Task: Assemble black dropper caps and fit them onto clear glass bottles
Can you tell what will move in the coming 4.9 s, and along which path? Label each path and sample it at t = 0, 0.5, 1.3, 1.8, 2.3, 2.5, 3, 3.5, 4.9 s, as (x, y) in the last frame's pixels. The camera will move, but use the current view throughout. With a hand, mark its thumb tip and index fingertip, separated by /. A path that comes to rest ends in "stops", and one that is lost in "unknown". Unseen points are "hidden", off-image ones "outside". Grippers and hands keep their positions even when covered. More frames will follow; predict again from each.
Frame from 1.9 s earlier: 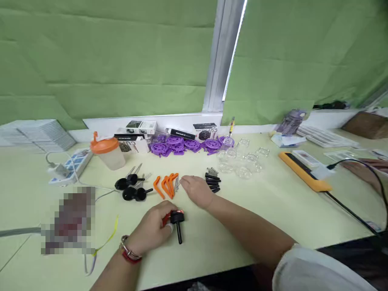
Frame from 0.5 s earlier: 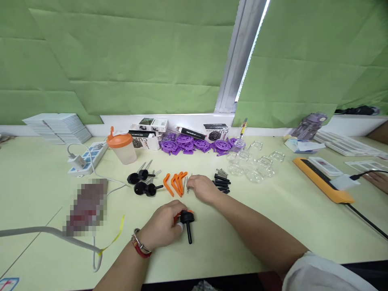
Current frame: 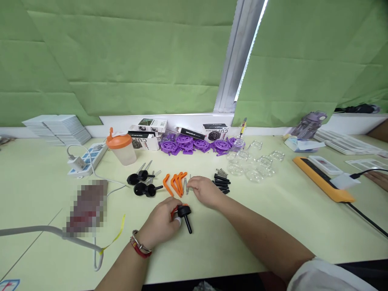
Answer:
black cap with metal rod: (184, 212) (197, 193) (214, 179) (196, 195) (148, 171) (147, 171) (144, 172) (141, 173) (141, 173)
orange plastic lever: (178, 209) (182, 204) (166, 188) (164, 183) stops
left hand: (176, 221)/(185, 212) (183, 209)/(186, 201) (162, 178)/(161, 177) (204, 196)/(201, 184) (144, 166)/(147, 161) (144, 170)/(148, 166) (147, 174)/(150, 171) (194, 231)/(199, 199) unknown
right hand: (193, 188)/(185, 191) (197, 200)/(197, 189) (213, 183)/(213, 174) (203, 203)/(195, 186) (201, 204)/(196, 185) (201, 204)/(195, 186) (201, 204)/(193, 190) (204, 235)/(201, 197) unknown

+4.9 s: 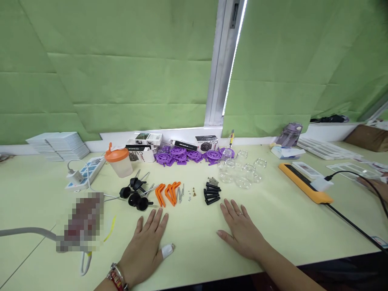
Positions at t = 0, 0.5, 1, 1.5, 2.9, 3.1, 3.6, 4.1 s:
black cap with metal rod: (143, 204) (143, 204) (146, 203) (146, 203) (168, 191) (165, 190) (167, 192) (174, 208)

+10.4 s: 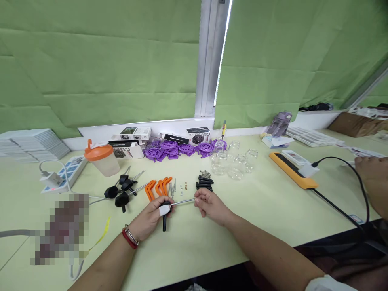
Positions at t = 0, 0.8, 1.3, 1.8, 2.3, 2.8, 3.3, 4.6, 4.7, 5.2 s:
black cap with metal rod: (165, 208) (165, 207) (165, 208) (165, 207) (165, 207) (165, 207) (164, 208) (184, 164) stops
left hand: (171, 205)/(175, 205) (171, 205)/(175, 205) (171, 205)/(175, 205) (171, 206)/(175, 206) (171, 205)/(175, 206) (170, 205)/(175, 206) (170, 205)/(174, 206) (131, 193)/(124, 188) (131, 194)/(122, 189) (131, 198)/(124, 191)
right hand: (195, 199)/(196, 200) (195, 197)/(197, 205) (194, 199)/(196, 201) (194, 199)/(197, 205) (195, 199)/(197, 206) (195, 199)/(196, 206) (195, 199)/(197, 205) (193, 169)/(193, 171) (193, 170)/(192, 170) (190, 171)/(193, 170)

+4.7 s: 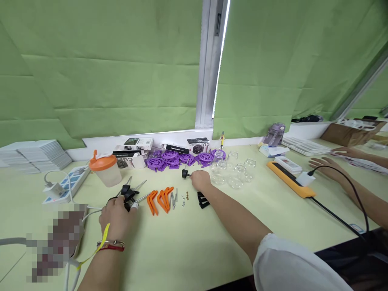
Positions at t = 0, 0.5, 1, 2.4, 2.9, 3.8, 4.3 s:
black cap with metal rod: (127, 205) (127, 205) (129, 204) (141, 200) (157, 219) (168, 223) (169, 222)
left hand: (133, 205)/(124, 199) (133, 208)/(126, 202) (134, 209)/(128, 201) (147, 202)/(143, 194) (163, 221)/(162, 216) (176, 225)/(176, 222) (176, 225)/(176, 221)
right hand: (194, 179)/(193, 179) (191, 180)/(194, 180) (188, 184)/(193, 187) (188, 198)/(191, 200) (194, 210)/(195, 209) stops

